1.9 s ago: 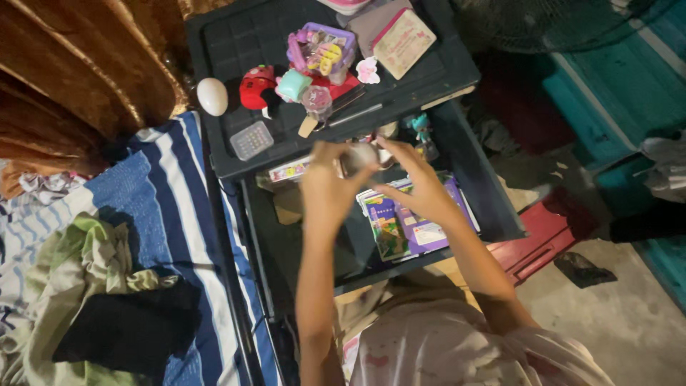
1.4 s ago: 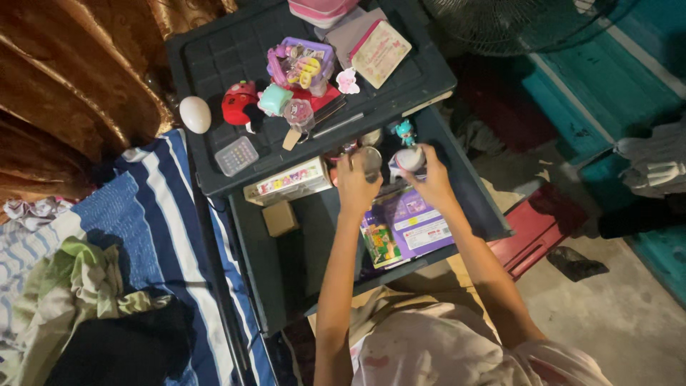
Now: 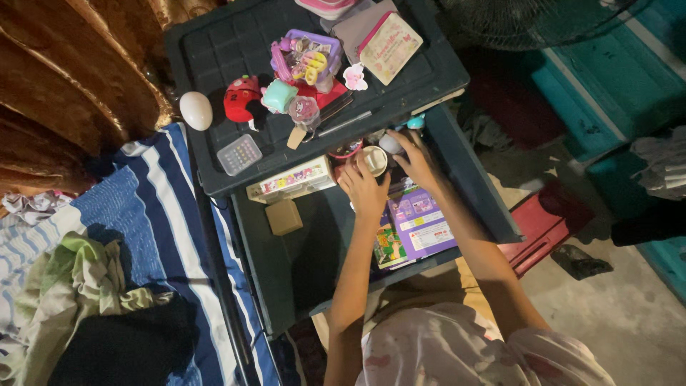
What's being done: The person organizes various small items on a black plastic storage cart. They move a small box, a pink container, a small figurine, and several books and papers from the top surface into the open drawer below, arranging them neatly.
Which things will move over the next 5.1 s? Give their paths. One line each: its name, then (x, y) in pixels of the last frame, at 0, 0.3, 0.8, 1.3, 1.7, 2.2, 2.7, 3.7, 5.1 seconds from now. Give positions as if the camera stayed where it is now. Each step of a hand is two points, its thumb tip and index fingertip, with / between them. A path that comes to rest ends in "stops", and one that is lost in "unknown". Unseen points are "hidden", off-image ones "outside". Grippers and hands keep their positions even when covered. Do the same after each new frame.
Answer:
gray-white plush toy with tag: (391, 143) (391, 148) (371, 154) (370, 159) (372, 156) (408, 133) (420, 134) (394, 155) (398, 164)
small white cup: (373, 161) (372, 167) (324, 206) stops
small salmon-orange box: (345, 173) (345, 173) (345, 173) (345, 173) (345, 173) (345, 173) (345, 173) (358, 173) (310, 242)
left hand: (390, 173)/(359, 149) (388, 174)/(355, 159) (342, 208)/(305, 200) (341, 208)/(301, 200) (358, 201)/(348, 184) (394, 177)/(394, 155) (400, 175)/(398, 165) (357, 174)/(353, 162) (352, 167)/(345, 148)
right hand: (394, 157)/(388, 130) (400, 159)/(389, 134) (376, 163)/(370, 137) (371, 170)/(373, 135) (372, 165)/(376, 135) (408, 148)/(422, 120) (420, 149)/(434, 123) (390, 164)/(399, 134) (397, 175)/(403, 146)

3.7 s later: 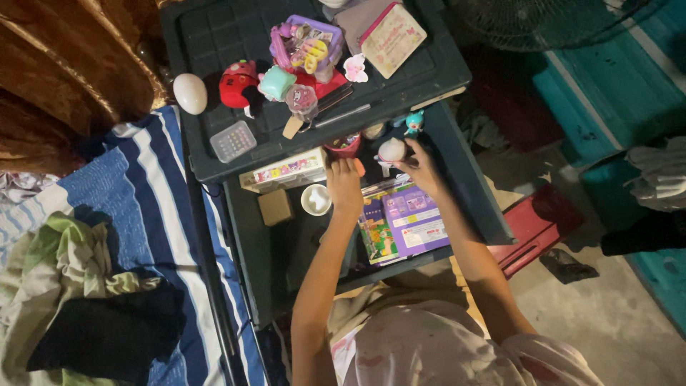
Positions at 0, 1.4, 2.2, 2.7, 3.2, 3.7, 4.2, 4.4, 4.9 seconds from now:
gray-white plush toy with tag: (391, 151) (395, 160) (394, 160) (388, 157) (390, 157) (389, 158) (365, 203) (341, 219) (313, 243)
small salmon-orange box: (354, 167) (298, 232) stops
round pink container of trinkets: (342, 145) (349, 143) (322, 210) (291, 275) (296, 281) (294, 267) stops
left hand: (353, 168)/(349, 156) (348, 161)/(341, 141) (326, 237)/(326, 229) (303, 295)/(301, 292) (301, 302)/(297, 293) (301, 285)/(299, 280) (371, 230)/(340, 198) (348, 229)/(329, 206) (331, 253)/(302, 237)
right hand: (387, 160)/(397, 130) (392, 171)/(400, 142) (393, 171)/(402, 142) (388, 170)/(393, 143) (390, 169)/(395, 142) (389, 171)/(393, 144) (376, 216)/(370, 187) (367, 221)/(350, 192) (320, 225)/(314, 199)

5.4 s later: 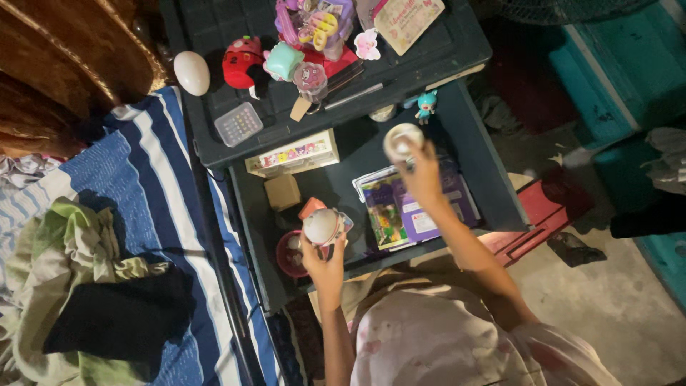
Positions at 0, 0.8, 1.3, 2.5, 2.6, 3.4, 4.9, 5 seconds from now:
gray-white plush toy with tag: (323, 227) (350, 202) (346, 220) (304, 249) (315, 236) (330, 250) (339, 178) (337, 164)
small white cup: (403, 143) (428, 127) stops
small brown cardboard box: (282, 192) (282, 192) (282, 192) (282, 192) (282, 192) (284, 191) (343, 130) (343, 129)
left hand: (343, 235)/(316, 221) (364, 214)/(340, 198) (366, 227)/(336, 211) (335, 246)/(293, 242) (346, 234)/(303, 228) (357, 249)/(315, 242) (357, 182)/(329, 172) (355, 166)/(325, 158)
right hand: (398, 163)/(401, 139) (421, 150)/(418, 127) (339, 211)/(319, 196) (347, 254)/(310, 208) (353, 224)/(327, 181) (305, 206)/(290, 165) (357, 136)/(346, 116) (359, 133)/(347, 111)

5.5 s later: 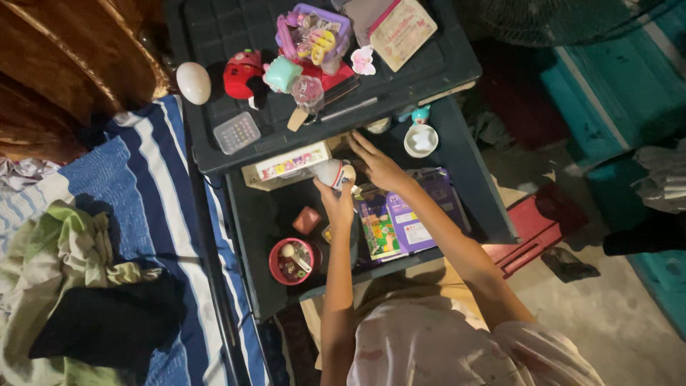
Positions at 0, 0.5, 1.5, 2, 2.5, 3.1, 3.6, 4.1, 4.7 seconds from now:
gray-white plush toy with tag: (336, 174) (357, 164) (344, 153) stops
red strawberry plush toy: (243, 75) (243, 75) (243, 75) (243, 75) (243, 75) (251, 82) (216, 78) (334, 164) (363, 148)
left hand: (350, 177)/(322, 167) (368, 179)/(344, 159) (357, 207)/(341, 197) (360, 214)/(345, 202) (356, 214)/(330, 196) (355, 219)/(333, 203) (326, 218)/(304, 203) (347, 187)/(312, 163) (367, 172)/(345, 156)
right hand: (353, 165)/(344, 136) (366, 179)/(364, 145) (352, 162)/(355, 137) (365, 157)/(369, 136) (324, 133)/(319, 119) (261, 79)/(242, 73) (238, 91)/(202, 59) (343, 159)/(327, 137) (379, 159)/(374, 129)

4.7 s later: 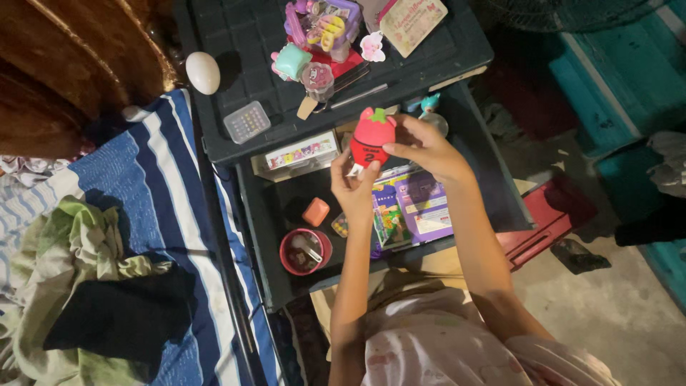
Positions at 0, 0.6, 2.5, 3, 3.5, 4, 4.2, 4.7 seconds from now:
clear pink glittery jar: (317, 79) (317, 79) (317, 79) (320, 79) (319, 83) (359, 144) (357, 134) hidden
left hand: (375, 164)/(353, 148) (376, 167)/(357, 153) (288, 381)/(277, 376) (341, 94)/(317, 71) (338, 91)/(323, 72) (377, 149)/(361, 134) (369, 133)/(352, 121) (383, 108)/(369, 105)
right hand: (387, 149)/(382, 120) (394, 145)/(394, 119) (375, 138)/(377, 128) (374, 129)/(369, 118) (377, 130)/(376, 111) (383, 142)/(386, 116) stops

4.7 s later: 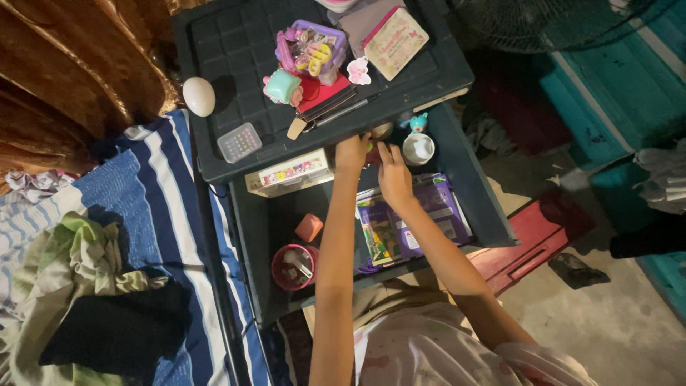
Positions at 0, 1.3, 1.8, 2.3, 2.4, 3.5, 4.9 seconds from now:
red strawberry plush toy: (374, 155) (373, 157) (382, 162) (371, 158) (370, 157) (373, 161) (374, 173)
mint-green and pink figurine: (283, 87) (283, 87) (283, 87) (283, 87) (283, 87) (283, 87) (336, 184)
left hand: (377, 125)/(364, 122) (372, 131)/(369, 108) (367, 147)/(371, 134) (357, 163)/(355, 142) (362, 175)/(355, 151) (290, 115)/(276, 107) (350, 200)/(313, 167)
right hand: (381, 161)/(379, 137) (379, 164)/(377, 138) (386, 168)/(386, 147) (383, 159)/(372, 135) (378, 160)/(370, 136) (375, 168)/(386, 135) (376, 182)/(375, 157)

